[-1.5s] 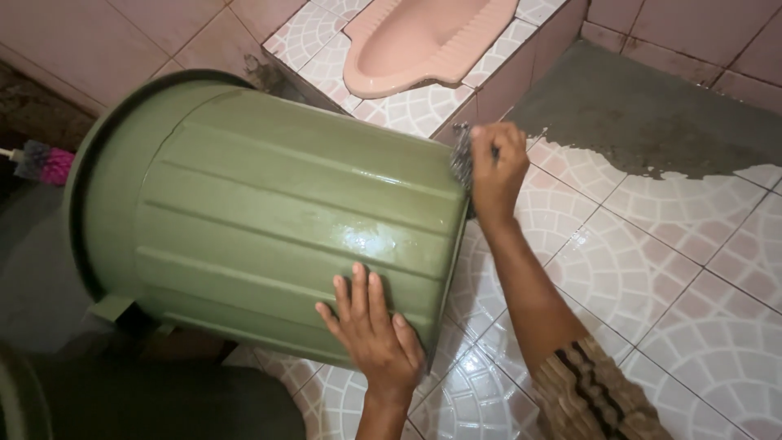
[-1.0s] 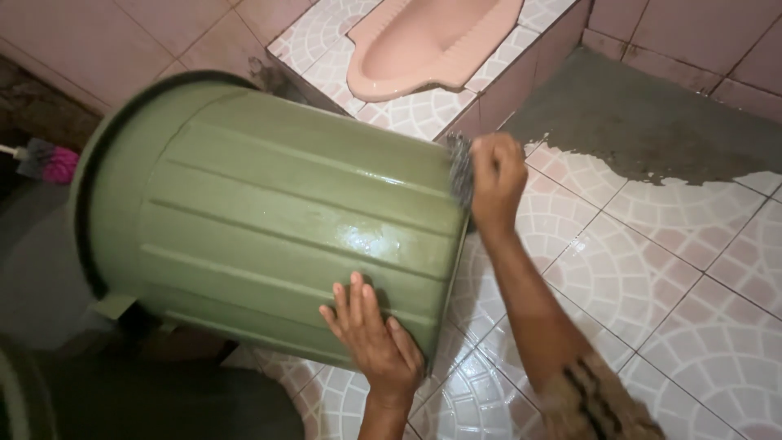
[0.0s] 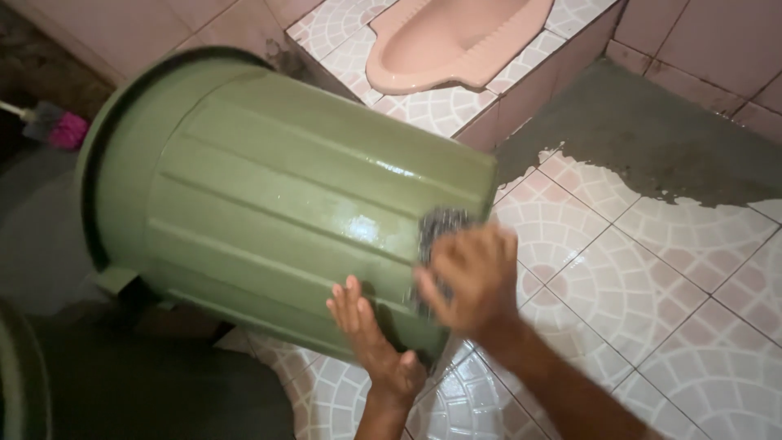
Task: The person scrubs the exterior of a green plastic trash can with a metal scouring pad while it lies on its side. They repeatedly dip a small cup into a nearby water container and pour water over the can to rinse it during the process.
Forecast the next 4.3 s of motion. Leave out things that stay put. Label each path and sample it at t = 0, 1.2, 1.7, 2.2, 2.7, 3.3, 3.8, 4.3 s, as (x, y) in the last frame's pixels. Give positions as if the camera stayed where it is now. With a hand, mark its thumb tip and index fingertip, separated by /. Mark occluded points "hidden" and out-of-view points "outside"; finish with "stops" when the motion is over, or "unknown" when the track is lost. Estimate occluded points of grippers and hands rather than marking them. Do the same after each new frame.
green plastic trash can: (281, 205) (251, 226) (251, 245) (249, 248) (255, 253) (251, 258) (257, 262) (252, 257)
metal scouring pad: (440, 244) (419, 245) (429, 290) (444, 233) (424, 208) (419, 216) (464, 188) (452, 207)
left hand: (409, 351)/(359, 297) (412, 337)/(370, 289) (377, 286)/(332, 248) (375, 289)/(336, 253) (371, 292)/(339, 255) (369, 297)/(340, 259) stops
right hand: (425, 260)/(441, 254) (411, 245)/(424, 241) (421, 299)/(433, 293) (436, 232)/(450, 227) (417, 188)/(433, 186) (417, 196)/(430, 192) (450, 159)/(463, 164) (441, 181)/(457, 185)

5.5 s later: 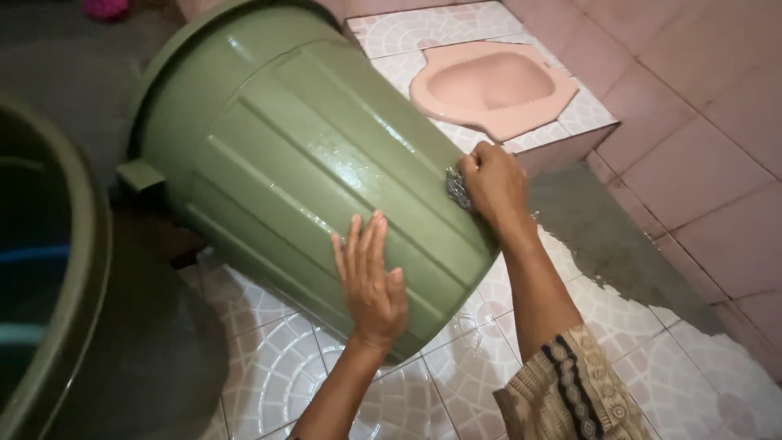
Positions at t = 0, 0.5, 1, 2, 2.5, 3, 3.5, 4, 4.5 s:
green plastic trash can: (310, 174) (321, 160) (345, 142) (339, 148) (310, 165) (315, 177) (313, 181) (299, 178) (297, 173)
metal scouring pad: (459, 187) (476, 202) (477, 232) (452, 259) (464, 207) (419, 218) (397, 225) (398, 242) (443, 244)
left hand: (397, 264)/(381, 219) (398, 263)/(382, 215) (406, 257)/(389, 210) (399, 252)/(381, 208) (390, 253)/(376, 211) (372, 263)/(354, 211) (362, 261)/(337, 209) (346, 263)/(324, 210) (349, 238)/(321, 194)
right hand: (461, 160)/(468, 166) (482, 182)/(485, 189) (475, 230)/(486, 232) (431, 279)/(448, 280) (469, 191)/(479, 197) (386, 184)/(398, 178) (357, 231)/(367, 227) (362, 258)/(370, 248) (412, 250)/(424, 240)

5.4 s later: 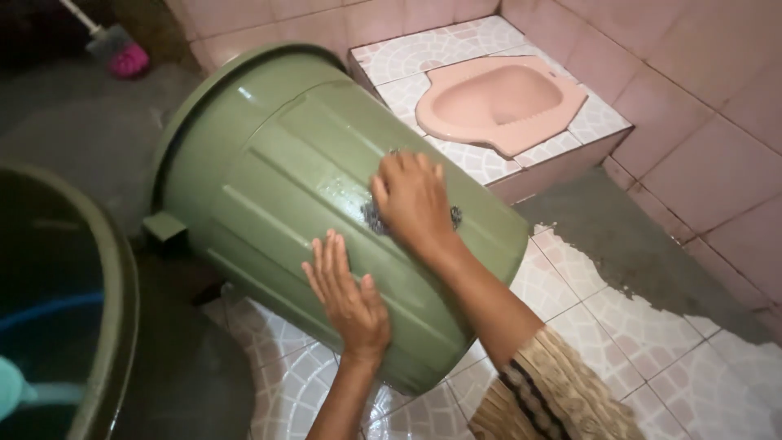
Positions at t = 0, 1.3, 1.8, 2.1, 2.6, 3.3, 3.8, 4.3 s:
green plastic trash can: (330, 214) (349, 201) (353, 201) (359, 204) (355, 208) (372, 211) (366, 213) (351, 218)
metal scouring pad: (397, 213) (453, 253) (483, 243) (476, 276) (448, 311) (479, 266) (459, 313) (482, 246)
left hand: (368, 273)/(339, 236) (370, 265)/(342, 233) (372, 266)/(346, 232) (374, 266)/(347, 232) (401, 263)/(385, 224) (431, 253)/(410, 207) (419, 250)/(404, 208) (418, 252)/(400, 209)
right hand: (380, 185)/(390, 180) (419, 268)/(430, 253) (476, 219)/(484, 221) (467, 283)/(478, 284) (435, 333)/(448, 336) (475, 264)/(482, 267) (442, 328)/(454, 327) (484, 228)/(491, 229)

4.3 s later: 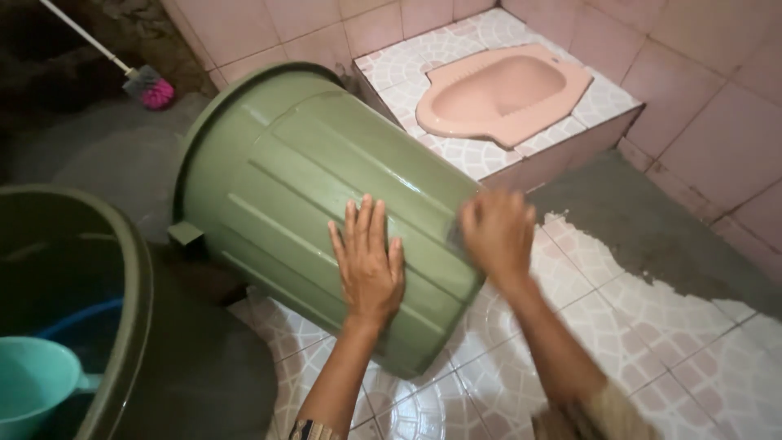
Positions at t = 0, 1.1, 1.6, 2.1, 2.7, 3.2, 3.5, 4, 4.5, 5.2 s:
green plastic trash can: (332, 213) (328, 222) (329, 214) (336, 207) (342, 206) (330, 204) (357, 213) (348, 208) (341, 216) (316, 225)
metal scouring pad: (462, 230) (402, 208) (457, 215) (480, 232) (455, 255) (489, 219) (526, 244) (491, 245) (485, 224) (439, 255)
left hand: (397, 239)/(376, 201) (382, 240)/(362, 205) (383, 239)/(363, 206) (388, 237)/(368, 205) (398, 243)/(377, 209) (441, 330)/(452, 288) (447, 324)/(486, 282) (438, 287)/(418, 230) (415, 271)/(390, 227) (393, 269)/(365, 223)
right hand: (462, 213)/(470, 213) (388, 180)/(398, 178) (455, 192)/(464, 198) (477, 223)/(484, 224) (447, 254)/(458, 254) (484, 187)/(492, 198) (515, 213)/(520, 228) (492, 217)/(501, 226) (482, 199)/(486, 207) (413, 250)/(424, 241)

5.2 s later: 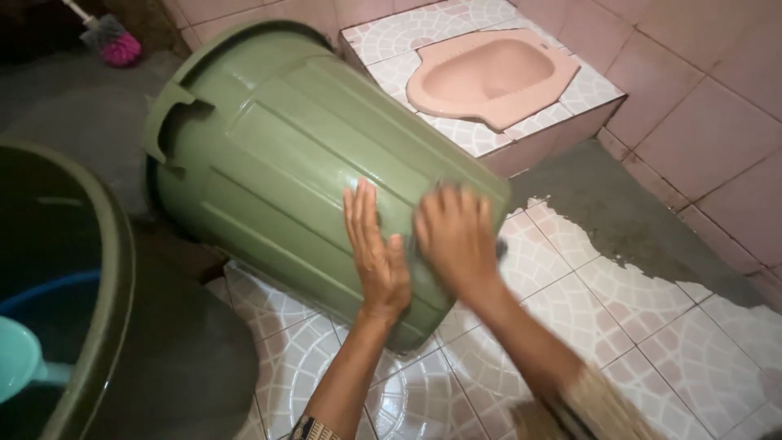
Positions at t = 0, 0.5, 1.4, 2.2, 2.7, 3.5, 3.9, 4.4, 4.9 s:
green plastic trash can: (321, 186) (317, 190) (320, 174) (352, 167) (352, 165) (354, 163) (354, 165) (342, 165) (334, 164)
metal scouring pad: (442, 226) (428, 202) (445, 221) (497, 188) (509, 197) (477, 230) (502, 181) (465, 197) (491, 209)
left hand: (402, 235)/(372, 188) (389, 238)/(362, 189) (411, 246)/(386, 196) (419, 230)/(401, 190) stops
right hand: (416, 220)/(428, 212) (419, 176)/(430, 173) (442, 208)/(452, 206) (505, 169)/(506, 176) (525, 173)/(518, 184) (464, 245)/(475, 247) (509, 153)/(506, 164) (471, 168)/(478, 174) (483, 170)/(495, 170)

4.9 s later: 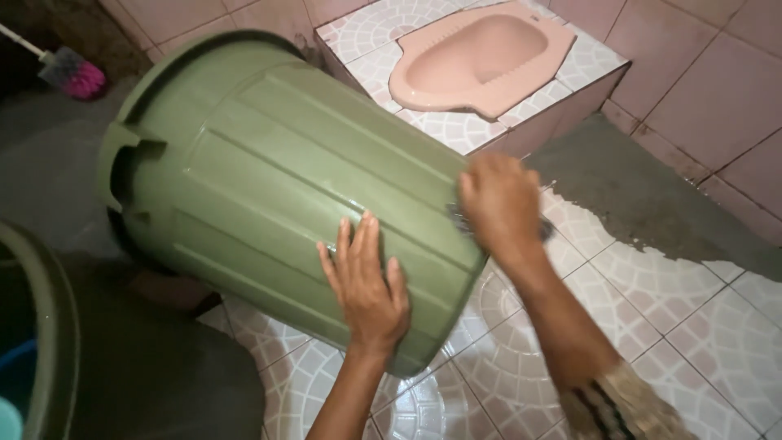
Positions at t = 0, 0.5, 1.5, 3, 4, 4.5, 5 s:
green plastic trash can: (293, 202) (290, 206) (294, 215) (305, 199) (323, 191) (310, 213) (278, 240)
metal scouring pad: (474, 218) (467, 220) (401, 198) (468, 224) (466, 253) (447, 220) (388, 210)
left hand: (392, 258)/(369, 219) (388, 260)/(361, 222) (381, 266)/(353, 227) (384, 268)/(349, 228) (384, 260)/(351, 222) (379, 268)/(346, 228) (355, 291)/(316, 241)
right hand: (460, 178)/(473, 175) (448, 185)/(459, 178) (385, 173)/(396, 168) (465, 217)/(474, 217) (450, 269)/(462, 266) (425, 194)/(439, 187) (375, 179)/(387, 176)

